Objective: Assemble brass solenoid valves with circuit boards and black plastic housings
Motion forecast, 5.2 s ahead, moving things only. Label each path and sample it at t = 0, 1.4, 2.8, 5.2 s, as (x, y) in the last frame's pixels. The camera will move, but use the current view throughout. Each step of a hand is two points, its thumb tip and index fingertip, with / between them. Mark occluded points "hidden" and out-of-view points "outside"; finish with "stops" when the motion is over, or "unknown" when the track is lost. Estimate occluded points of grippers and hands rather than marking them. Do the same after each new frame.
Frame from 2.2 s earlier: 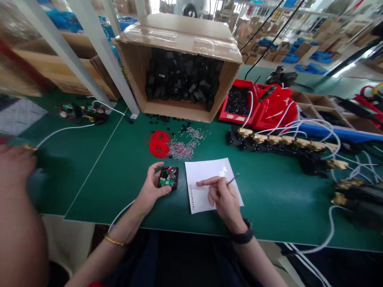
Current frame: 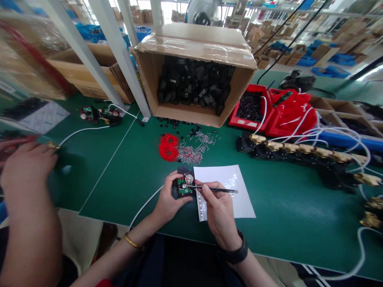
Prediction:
black tweezers: (214, 189) (213, 188) (213, 96) hidden
right hand: (204, 185)/(205, 186) (201, 183)/(202, 183) (203, 98)/(203, 107) unknown

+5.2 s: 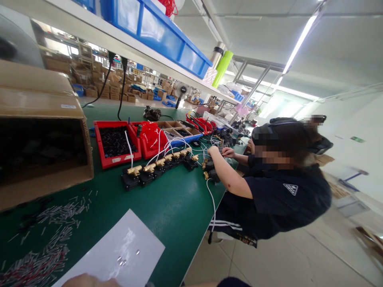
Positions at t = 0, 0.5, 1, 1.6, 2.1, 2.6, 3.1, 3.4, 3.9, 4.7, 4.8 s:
brass solenoid valve with circuit board and white cable: hidden hidden outside outside outside (93, 286) outside (90, 274) (90, 274) outside outside
black plastic housing cover: hidden hidden outside outside outside outside outside (98, 270) (98, 270) outside outside
black tweezers: hidden hidden outside outside outside (123, 268) outside (80, 217) (88, 252) outside outside

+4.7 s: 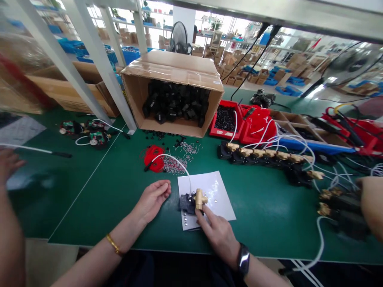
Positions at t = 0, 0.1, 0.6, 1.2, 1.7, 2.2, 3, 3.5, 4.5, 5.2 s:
black plastic housing cover: (190, 209) (189, 211) (193, 211) (193, 210) (196, 212) (197, 214) (195, 213) (196, 217) stops
black tweezers: (200, 225) (200, 235) (191, 154) (205, 156) (212, 194) (214, 200) (217, 163) (223, 222) hidden hidden
left hand: (171, 185)/(170, 183) (171, 186)/(170, 184) (182, 189)/(181, 191) (185, 193)/(186, 196) (184, 198)/(188, 199) (180, 203)/(188, 199) (168, 192)/(167, 190) (171, 207)/(169, 206) (186, 223)/(187, 222) (183, 221)/(185, 219)
right hand: (206, 223)/(196, 212) (209, 223)/(199, 213) (191, 159)/(191, 158) (204, 163)/(201, 162) (208, 196)/(206, 193) (210, 200)/(203, 197) (208, 169)/(206, 167) (211, 219)/(210, 218) (201, 220)/(202, 197) (197, 221)/(200, 200)

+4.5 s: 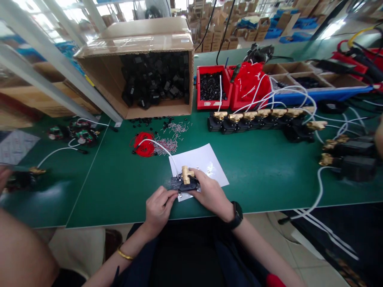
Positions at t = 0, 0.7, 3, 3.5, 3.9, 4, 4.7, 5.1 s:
brass solenoid valve with circuit board and white cable: (186, 182) (185, 182) hidden hidden hidden hidden (269, 134) (269, 134)
brass solenoid valve with circuit board and white cable: (86, 136) (86, 136) (86, 136) (74, 137) (77, 170) (98, 184) (160, 169) (161, 176)
black plastic housing cover: (187, 188) (186, 189) hidden hidden hidden hidden (265, 139) (265, 139)
black tweezers: hidden hidden hidden hidden hidden hidden (171, 165) (168, 173)
left hand: (176, 195)/(178, 194) (173, 194)/(176, 192) (110, 145)/(101, 138) (77, 132)/(61, 135) (74, 176)/(59, 158) (88, 195)/(82, 172) (142, 190)/(129, 169) (160, 184)/(149, 165)

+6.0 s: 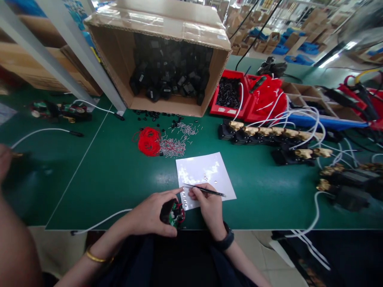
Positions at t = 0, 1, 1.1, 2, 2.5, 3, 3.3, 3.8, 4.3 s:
brass solenoid valve with circuit board and white cable: (174, 214) (162, 183) (160, 180) (165, 180) (164, 180) (164, 180) (164, 179) (162, 179) (160, 178)
black tweezers: (205, 190) (208, 191) (211, 191) (196, 181) stops
left hand: (176, 238)/(185, 201) (169, 199)/(161, 172) (169, 193)/(157, 168) (175, 191)/(162, 167) (175, 190)/(163, 168) (175, 190)/(163, 168) (174, 190)/(163, 168) (173, 189)/(163, 168) (157, 183)/(162, 169)
right hand: (192, 186)/(194, 188) (195, 189)/(198, 190) (199, 188)/(202, 188) (184, 179)/(188, 179) (183, 180)/(185, 180) (182, 180)/(184, 180) (182, 179)/(185, 179) (181, 179)/(183, 179) (180, 180)/(182, 178)

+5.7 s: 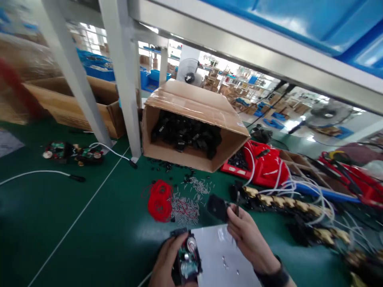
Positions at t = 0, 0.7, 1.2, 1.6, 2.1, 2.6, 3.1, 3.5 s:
brass solenoid valve with circuit board and white cable: (187, 257) (201, 277) outside (205, 285) (204, 279) (199, 276) (209, 261) (226, 262)
black plastic housing cover: (218, 207) (255, 272) outside (220, 284) (206, 283) (200, 279) (209, 273) (228, 273)
black tweezers: (238, 203) (240, 235) (243, 268) (233, 278) (221, 283) (220, 282) (240, 281) (258, 281)
left hand: (193, 280)/(185, 236) outside/(195, 250) outside/(223, 270) outside/(209, 259) (202, 260)/(201, 243) (196, 255)/(198, 244) (151, 238)/(152, 238) (170, 220)/(168, 211)
right hand: (224, 205)/(225, 212) (261, 286)/(255, 253) outside/(227, 267) outside/(213, 256) outside/(199, 277) outside/(198, 272) (232, 283)/(215, 266) outside/(228, 266)

